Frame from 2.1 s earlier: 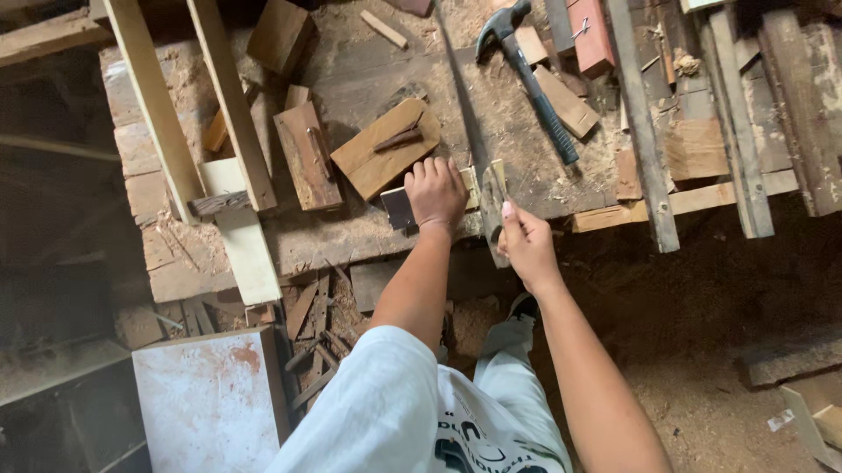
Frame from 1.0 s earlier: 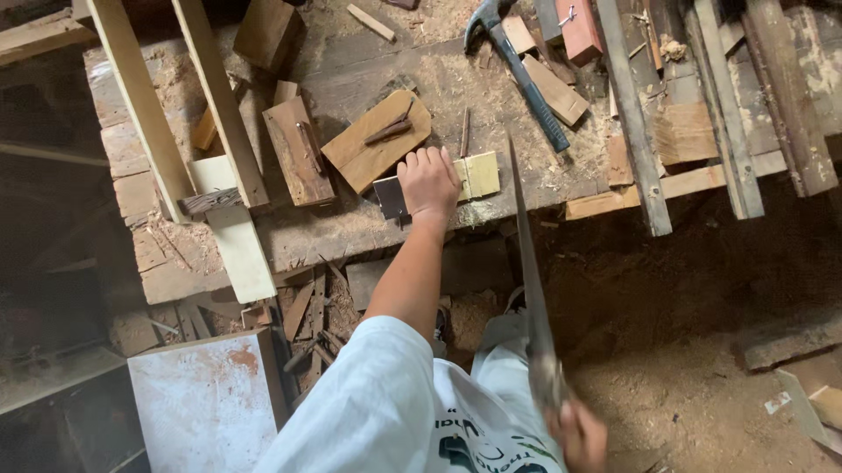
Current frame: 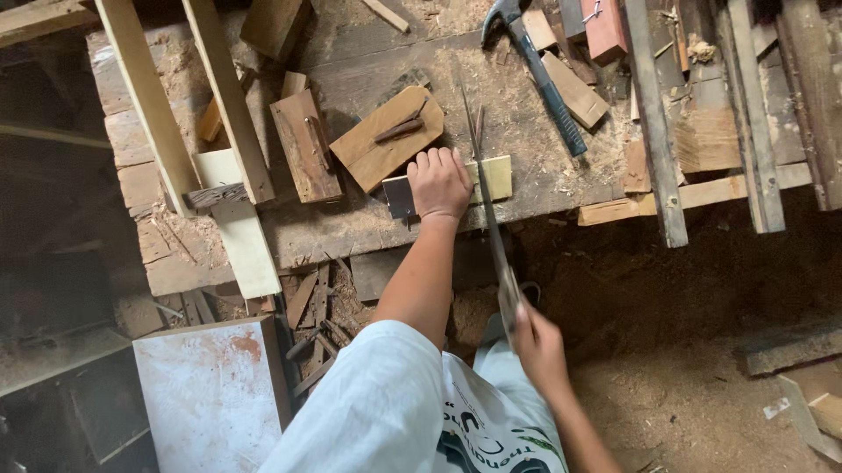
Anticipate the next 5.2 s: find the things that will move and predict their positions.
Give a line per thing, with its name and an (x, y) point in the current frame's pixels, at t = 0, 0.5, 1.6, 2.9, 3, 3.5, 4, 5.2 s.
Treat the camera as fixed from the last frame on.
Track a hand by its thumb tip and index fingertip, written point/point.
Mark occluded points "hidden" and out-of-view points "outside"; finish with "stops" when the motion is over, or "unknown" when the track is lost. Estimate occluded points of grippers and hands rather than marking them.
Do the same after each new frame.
hand saw with wooden handle: (492, 226) (534, 265) (507, 290) (498, 262) (503, 278) (521, 150) (480, 145) (539, 203)
right hand: (520, 313)/(514, 296) (561, 383)/(542, 381) (534, 374)/(529, 360) (522, 347)/(517, 327) (530, 379)/(527, 359) (523, 251)/(523, 223) (497, 232)/(500, 211) (549, 312)/(546, 285)

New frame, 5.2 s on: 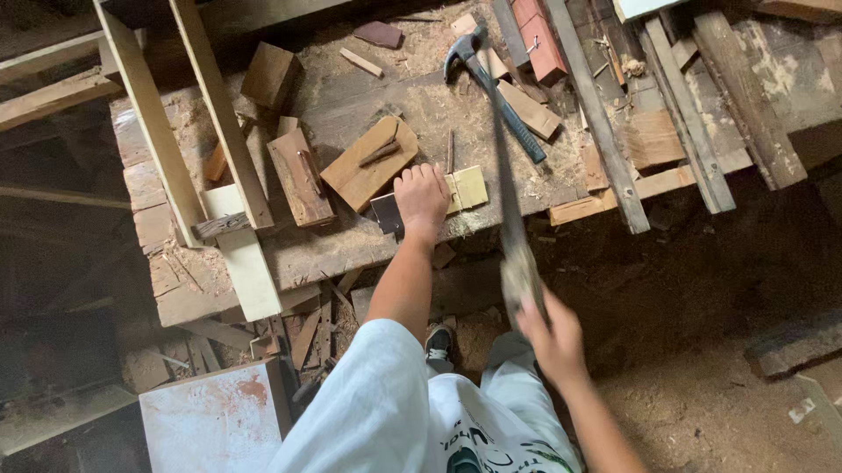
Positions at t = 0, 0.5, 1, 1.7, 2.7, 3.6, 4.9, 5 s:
hand saw with wooden handle: (509, 210) (454, 171) (469, 229) (478, 176) (474, 249) (456, 156) stops
right hand: (529, 307)/(525, 285) (473, 221)/(468, 211) (498, 309)/(499, 290) (496, 251)/(495, 231) (498, 327)/(495, 311) (470, 221)/(472, 207) stops

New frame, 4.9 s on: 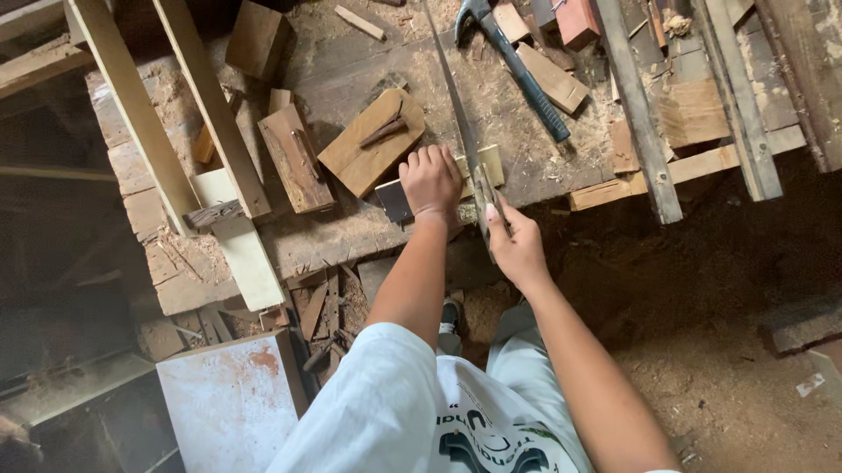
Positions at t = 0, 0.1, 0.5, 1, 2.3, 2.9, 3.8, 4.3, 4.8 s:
hand saw with wooden handle: (468, 142) (466, 136) (468, 136) (477, 184) (460, 134) (515, 270) (458, 111) (466, 119) (477, 174)
right hand: (489, 209)/(486, 189) (488, 210)/(489, 192) (486, 210)/(490, 193) (500, 253)/(501, 235) (485, 205)/(487, 187) (547, 361)/(548, 338) (483, 196)/(485, 178) (491, 197)/(488, 177) (506, 240)/(505, 228)

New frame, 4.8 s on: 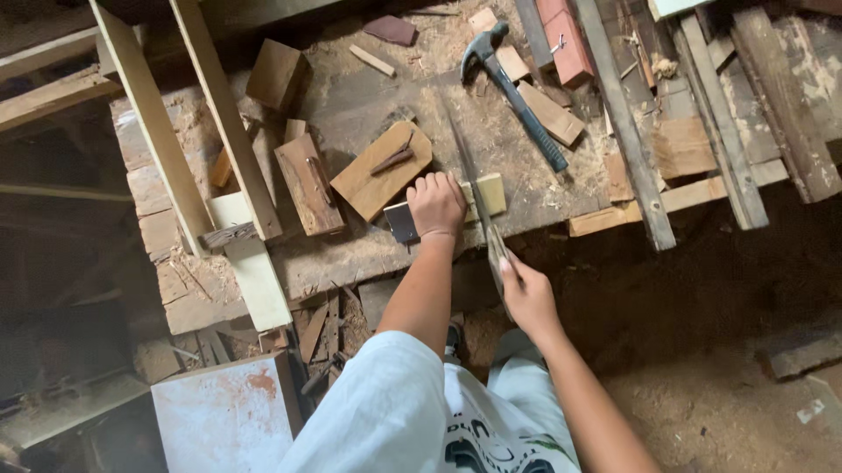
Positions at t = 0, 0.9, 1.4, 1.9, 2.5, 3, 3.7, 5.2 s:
hand saw with wooden handle: (479, 204) (502, 283) (504, 201) (468, 176) (463, 173) (501, 270) (489, 165) (525, 240)
right hand: (506, 265)/(505, 254) (526, 370)/(527, 351) (532, 293)/(527, 265) (497, 245)/(495, 229) (495, 246)/(495, 232) (537, 350)/(534, 338) (519, 270)/(512, 246) (550, 345)/(542, 325)

